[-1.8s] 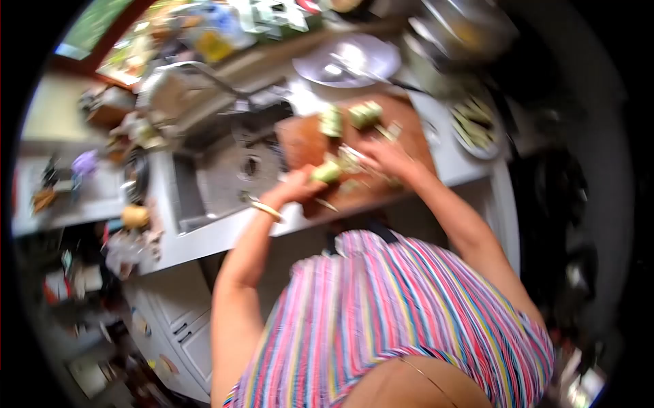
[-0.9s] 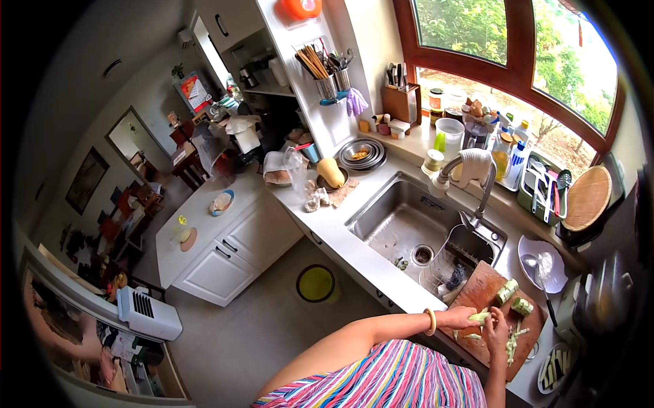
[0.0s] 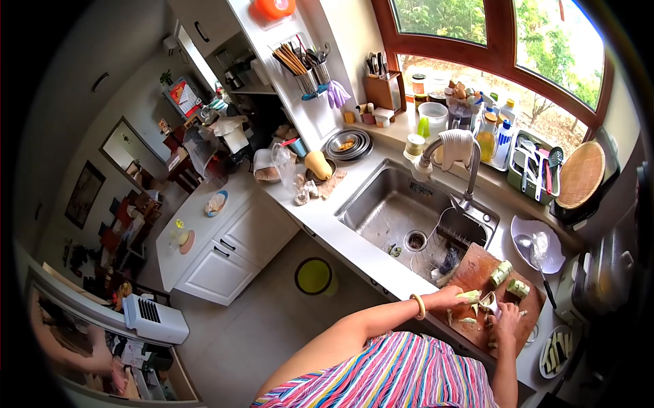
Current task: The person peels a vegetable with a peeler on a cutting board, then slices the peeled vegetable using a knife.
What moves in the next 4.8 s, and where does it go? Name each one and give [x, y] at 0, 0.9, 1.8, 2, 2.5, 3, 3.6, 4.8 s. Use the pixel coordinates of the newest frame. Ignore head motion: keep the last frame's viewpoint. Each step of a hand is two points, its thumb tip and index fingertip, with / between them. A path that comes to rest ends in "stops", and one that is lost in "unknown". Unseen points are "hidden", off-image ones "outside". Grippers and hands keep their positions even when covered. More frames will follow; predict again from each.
pale pink peeler: [490, 303] [493, 309] [499, 305] [508, 301] [494, 313] [494, 315] [482, 311] [490, 311]
left hand: [468, 300]/[460, 301] [468, 311]/[464, 302] [468, 315]/[467, 303] [471, 312]/[468, 300] [470, 314]/[475, 301] [462, 312]/[462, 308] [468, 314]/[469, 311] [475, 300]/[472, 307]
right hand: [492, 320]/[501, 305] [500, 316]/[506, 313] [504, 311]/[505, 308] [504, 310]/[507, 313] [500, 312]/[498, 315] [501, 310]/[501, 311] [490, 306]/[491, 308] [495, 308]/[494, 311]

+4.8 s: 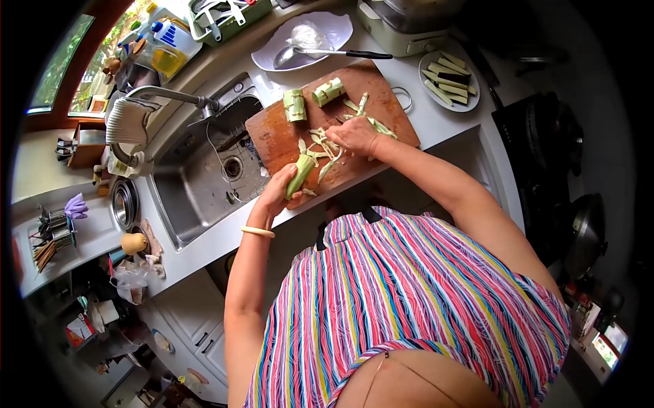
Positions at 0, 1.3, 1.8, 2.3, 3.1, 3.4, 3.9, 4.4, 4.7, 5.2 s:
pale pink peeler: [329, 145] [323, 149] [318, 160] [317, 158] [311, 167] [317, 164] [328, 142] [322, 148] [318, 150] [319, 152]
left hand: [296, 166]/[305, 170] [296, 167]/[308, 175] [294, 165]/[309, 177] [295, 167]/[305, 184] [291, 167]/[307, 176] [295, 167]/[311, 175] [292, 168]/[310, 178] [292, 168]/[304, 175] stops
right hand: [330, 137]/[334, 138] [324, 134]/[333, 137] [313, 151]/[323, 148] [316, 146]/[321, 144] [309, 154]/[316, 154] [311, 151]/[318, 151] [327, 131]/[337, 134] [318, 139]/[328, 140] stops

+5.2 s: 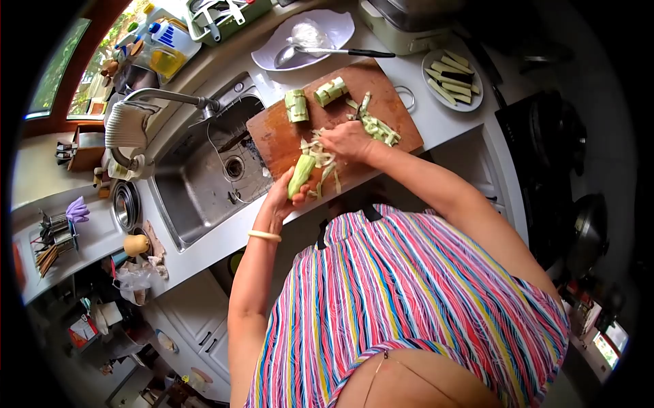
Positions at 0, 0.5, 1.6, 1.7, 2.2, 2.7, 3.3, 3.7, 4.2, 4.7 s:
pale pink peeler: [322, 153] [314, 162] [329, 145] [328, 139] [314, 160] [323, 148] [333, 140] [317, 162] [324, 147] [314, 159]
right hand: [322, 142]/[330, 142] [310, 152]/[318, 151] [328, 138]/[336, 139] [326, 134]/[338, 135] [314, 149]/[324, 149] [324, 143]/[333, 143] [329, 129]/[340, 132] [313, 151]/[321, 151] [322, 138]/[333, 139] [311, 145]/[322, 145]

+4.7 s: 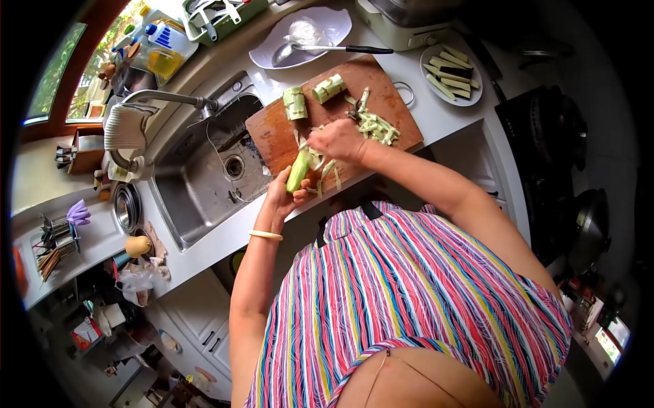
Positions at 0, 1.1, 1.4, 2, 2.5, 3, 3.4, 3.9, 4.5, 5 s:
green vegetable stalk piece: [297, 171] [297, 177] [301, 177] [292, 155] [271, 158] [274, 120] stops
pale pink peeler: [314, 156] [323, 146] [310, 161] [327, 158] [356, 134] [410, 115] [407, 128] [317, 174] [381, 102] [398, 110]
pile of vegetable peels: [376, 126] [376, 126] [376, 126] [376, 126] [376, 126] [376, 126] [376, 126] [357, 131] [375, 127] [365, 131]
left hand: [289, 167]/[306, 171] [289, 166]/[306, 172] [293, 170]/[308, 178] [293, 159]/[292, 142] [265, 156]/[279, 150] [289, 154]/[272, 138] [332, 177]/[328, 163] [309, 144]/[303, 130] [351, 115]/[353, 103] [325, 163]/[317, 149]
right hand: [310, 143]/[322, 142] [324, 137]/[328, 137] [311, 155]/[318, 155] [316, 138]/[315, 150] [359, 116]/[355, 128] [416, 108]/[408, 117] [411, 120]/[406, 130] [329, 198]/[326, 191] [386, 113]/[388, 112] [397, 112]/[400, 118]

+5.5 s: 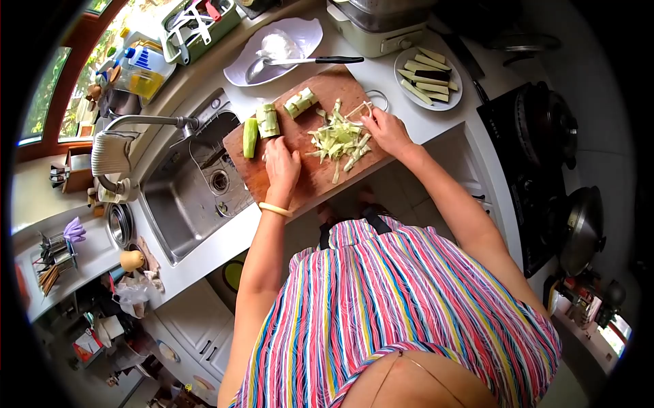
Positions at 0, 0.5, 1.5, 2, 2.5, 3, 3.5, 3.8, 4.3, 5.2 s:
green vegetable stalk piece: [268, 119] [266, 117] [270, 187] [282, 178] [280, 183] [274, 186] [274, 183] [273, 182] [275, 182] [278, 180]
pale pink peeler: [362, 114] [357, 111] [311, 144] [294, 163] [280, 175] [305, 155] [281, 175] [280, 173] [288, 162] [294, 159]
left hand: [294, 151]/[287, 141] [280, 127]/[256, 122] [255, 186]/[272, 190] [268, 175]/[284, 177] [270, 178]/[284, 178] [260, 184]/[272, 186] [275, 195]/[270, 183] [276, 196]/[265, 182] [273, 198]/[262, 179] [279, 195]/[266, 180]
right hand: [364, 117]/[372, 121] [359, 118]/[369, 122] [311, 130]/[318, 132] [293, 146]/[302, 146] [278, 167]/[288, 163] [300, 148]/[310, 146] [280, 164]/[288, 162] [279, 159]/[288, 160] [288, 148]/[296, 149] [292, 149]/[300, 150]

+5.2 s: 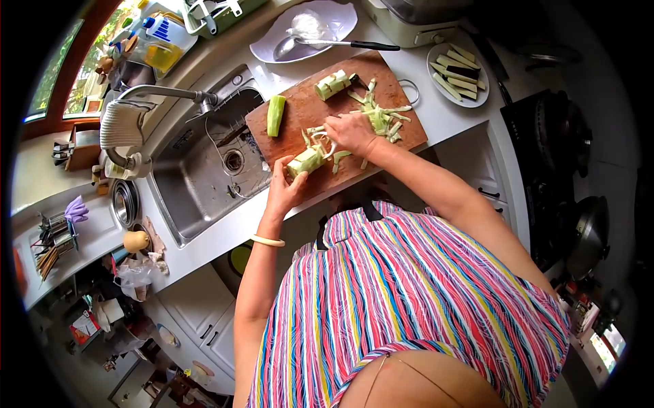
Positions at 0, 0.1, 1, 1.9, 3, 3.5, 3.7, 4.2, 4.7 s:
green vegetable stalk piece: [306, 161] [300, 165] [303, 163] [302, 169] [303, 168] [305, 170] [300, 174] [303, 171] [302, 167]
pale pink peeler: [325, 141] [306, 162] [319, 144] [316, 153] [320, 152] [329, 136] [304, 169] [340, 137] [316, 157]
left hand: [307, 177]/[293, 160] [304, 174]/[290, 158] [301, 177]/[290, 158] [298, 187]/[289, 170] [303, 186]/[288, 173] [304, 186]/[292, 170] [301, 191]/[292, 174] [296, 188]/[290, 170] [302, 186]/[288, 172]
right hand: [324, 130]/[332, 132] [307, 144]/[316, 145] [321, 126]/[330, 129] [322, 138]/[326, 139] [318, 138]/[327, 138] [329, 130]/[335, 132] [305, 155]/[313, 152] [336, 125]/[345, 128] [315, 144]/[323, 144]

